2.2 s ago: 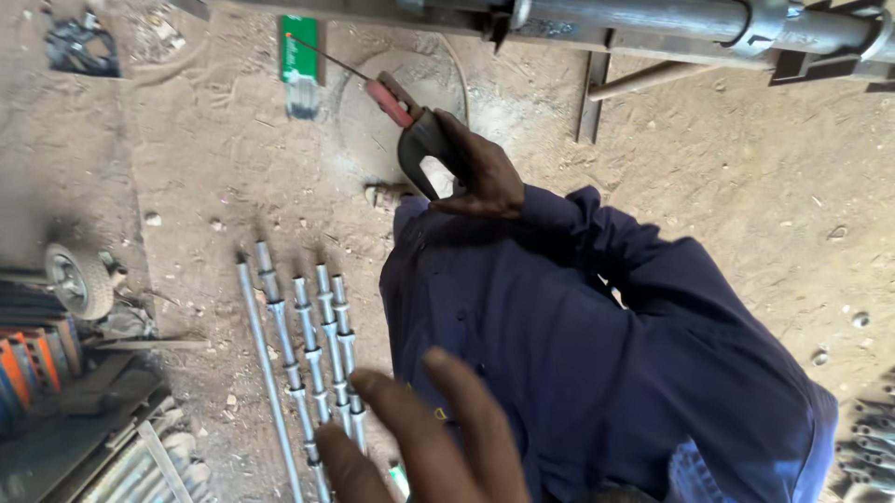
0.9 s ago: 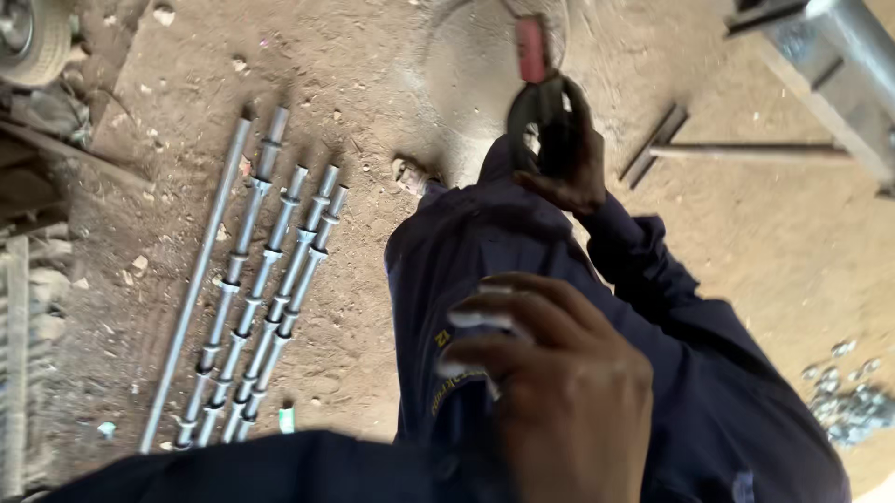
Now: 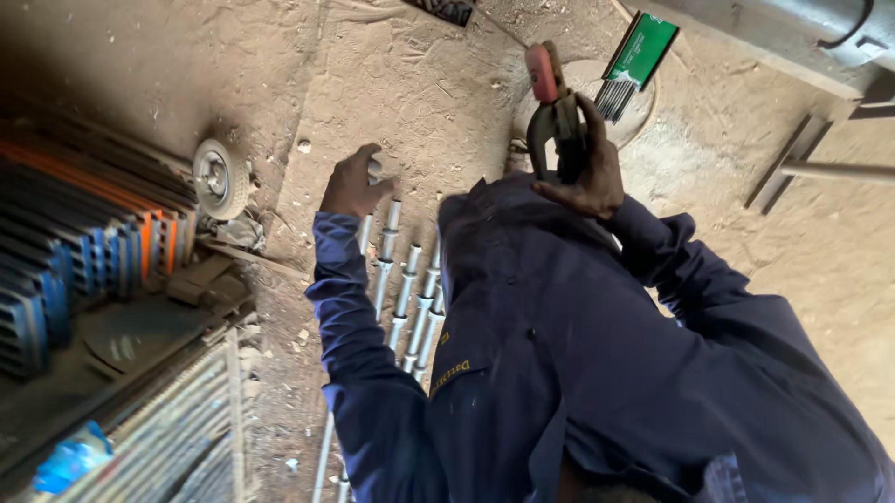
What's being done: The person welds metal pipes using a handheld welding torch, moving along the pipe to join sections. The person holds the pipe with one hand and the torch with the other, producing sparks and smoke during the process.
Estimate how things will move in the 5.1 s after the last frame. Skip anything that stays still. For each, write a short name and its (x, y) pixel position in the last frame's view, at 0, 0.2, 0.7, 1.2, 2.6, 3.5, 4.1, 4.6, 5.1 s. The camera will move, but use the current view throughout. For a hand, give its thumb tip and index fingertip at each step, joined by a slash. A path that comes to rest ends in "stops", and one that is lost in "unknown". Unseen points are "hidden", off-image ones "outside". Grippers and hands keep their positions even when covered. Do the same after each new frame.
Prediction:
welding electrode holder with red jaw: (555, 115) (584, 91) (605, 112) (533, 150) (510, 131) (476, 117) (391, 31) outside outside
left hand: (399, 182)/(381, 147) (398, 125)/(385, 93) outside unknown
right hand: (539, 185)/(585, 94) (550, 160)/(617, 77) (531, 139)/(626, 142) (459, 147)/(552, 178) (442, 120)/(523, 159) (411, 116)/(501, 140) (336, 56)/(405, 65) outside outside

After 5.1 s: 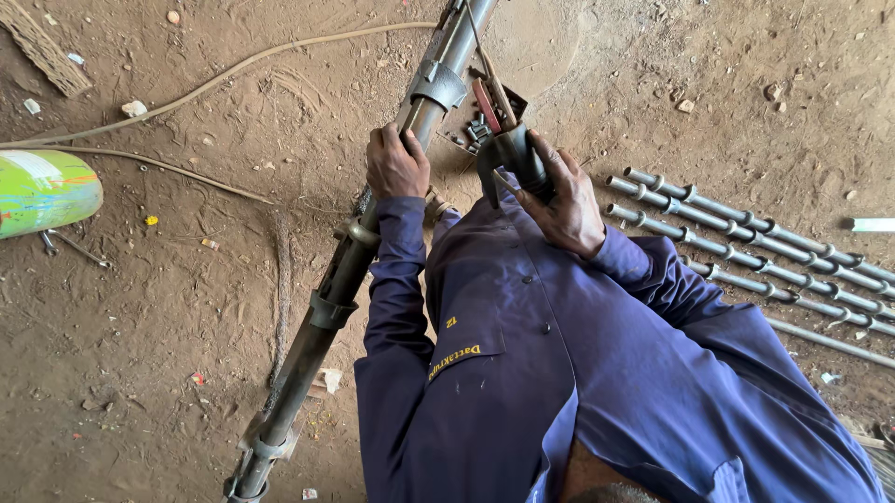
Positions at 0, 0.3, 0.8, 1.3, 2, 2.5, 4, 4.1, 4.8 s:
welding electrode holder with red jaw: (508, 141) (504, 141) (511, 131) (520, 134) (528, 131) (520, 134) (512, 134) (511, 135) (490, 126)
left hand: (405, 128)/(397, 130) (407, 130)/(400, 132) (408, 124)/(401, 127) (410, 123)/(402, 125) (413, 124)/(401, 124) (412, 122)/(403, 123) (398, 130)/(373, 120) (393, 135)/(367, 125) (381, 127)/(355, 119)
right hand: (518, 194)/(535, 132) (516, 194)/(531, 129) (515, 182)/(537, 122) (526, 188)/(550, 125) (539, 186)/(559, 118) (528, 187)/(552, 123) (522, 187)/(543, 126) (521, 185)/(543, 126) (499, 177)/(517, 117)

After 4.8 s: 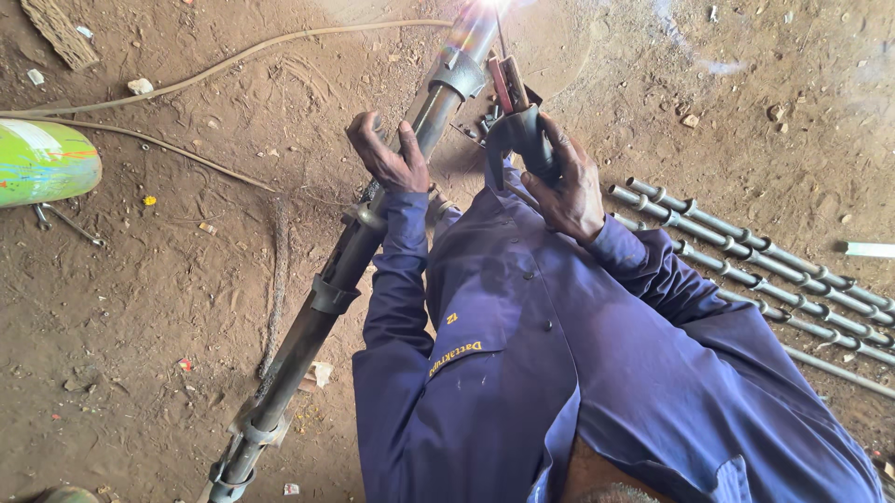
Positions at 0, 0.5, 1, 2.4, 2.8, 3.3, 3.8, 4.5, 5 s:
welding electrode holder with red jaw: (519, 124) (510, 123) (507, 120) (501, 118) (500, 117) (499, 116) stops
right hand: (525, 179)/(549, 117) (518, 175)/(540, 115) (516, 174)/(536, 112) (511, 171)/(529, 106) (511, 170)/(528, 106) (510, 169)/(528, 105) (509, 169)/(527, 106) (509, 171)/(524, 109) (503, 166)/(518, 101)

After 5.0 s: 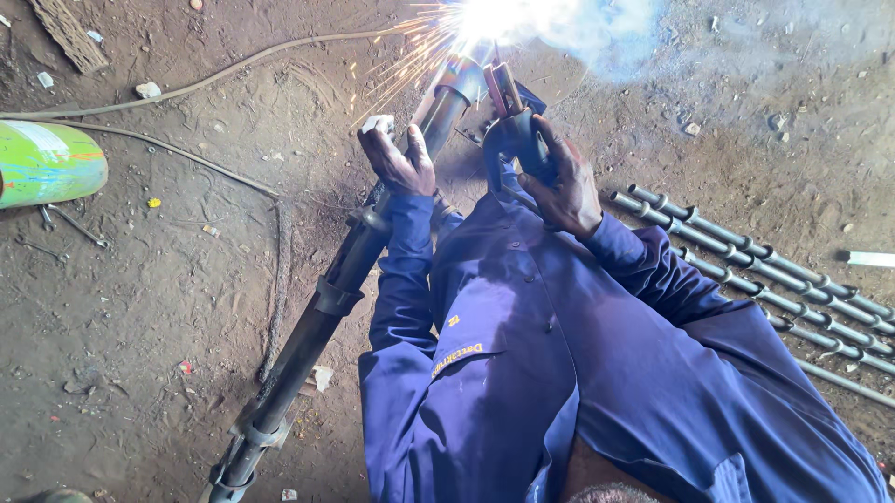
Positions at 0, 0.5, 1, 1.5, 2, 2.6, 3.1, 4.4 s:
welding electrode holder with red jaw: (513, 129) (554, 99) (622, 125) (644, 134) (599, 151) (526, 225) (510, 233) (484, 244)
long steel pipe with collars: (368, 231) (368, 231) (362, 215) (369, 224) (328, 278) (333, 271) (340, 236) (332, 248)
left hand: (413, 122)/(389, 118) (401, 100)/(379, 96) (454, 91)/(419, 62) (493, 52)/(459, 12) (381, 202)/(352, 182) (390, 217)/(347, 195) (371, 228)/(335, 199) (359, 240)/(331, 215)
right hand: (522, 181)/(540, 116) (553, 146)/(584, 93) (616, 154)/(643, 115) (635, 171)/(667, 128) (606, 209)/(610, 132) (539, 280)/(538, 206) (527, 287)/(521, 212) (505, 297)/(490, 225)

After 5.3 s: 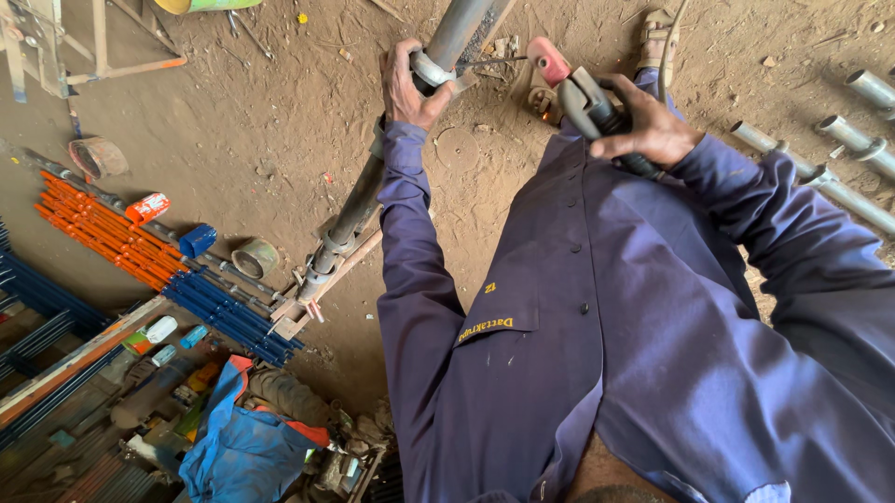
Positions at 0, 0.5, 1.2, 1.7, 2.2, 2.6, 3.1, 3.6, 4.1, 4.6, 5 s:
welding electrode holder with red jaw: (579, 98) (559, 122) (568, 114) (565, 115) (560, 116) (573, 103) (558, 124) (559, 116) (558, 123) (551, 129) (549, 129)
right hand: (590, 158)/(594, 79) (579, 181)/(579, 88) (580, 181)/(589, 95) (574, 187)/(586, 93) (570, 187)/(582, 93) (580, 167)/(584, 85) (571, 191)/(580, 100) (571, 182)/(577, 94) (566, 192)/(580, 99) (562, 195)/(574, 104) (561, 195)/(572, 105)

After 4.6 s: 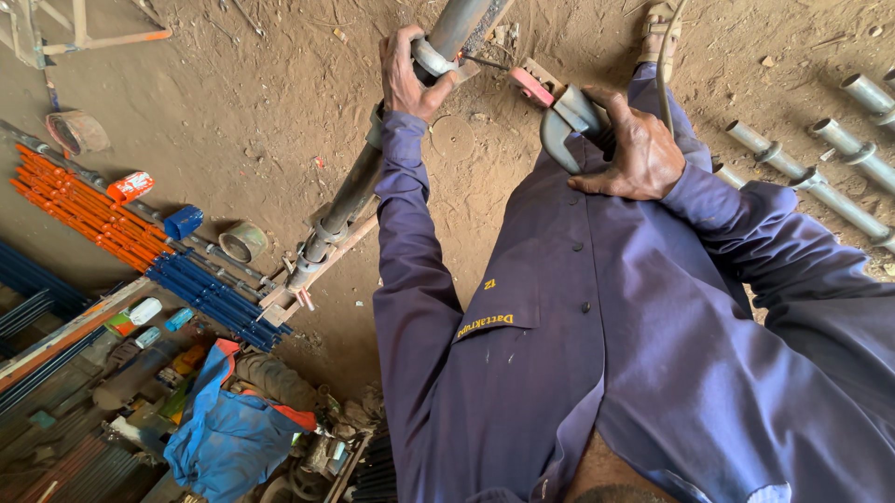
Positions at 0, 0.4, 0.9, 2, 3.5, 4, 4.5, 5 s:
welding electrode holder with red jaw: (566, 113) (565, 113) (573, 99) (565, 110) (592, 120) (593, 105) (518, 36) outside
long steel pipe with collars: (422, 77) (423, 76) (423, 77) (424, 78) (395, 113) (389, 140) (366, 156) (416, 126)
left hand: (448, 71)/(420, 35) (449, 70)/(422, 35) (452, 71)/(423, 34) (451, 71)/(424, 33) (423, 98)/(398, 60) (437, 112)/(407, 83) (409, 129)/(373, 103) (409, 183)/(359, 159)
right hand: (575, 184)/(592, 87) (574, 185)/(590, 88) (583, 171)/(595, 79) (572, 180)/(588, 84) (604, 188)/(613, 88) (603, 182)/(612, 76) (568, 130)/outside (485, 26)/outside

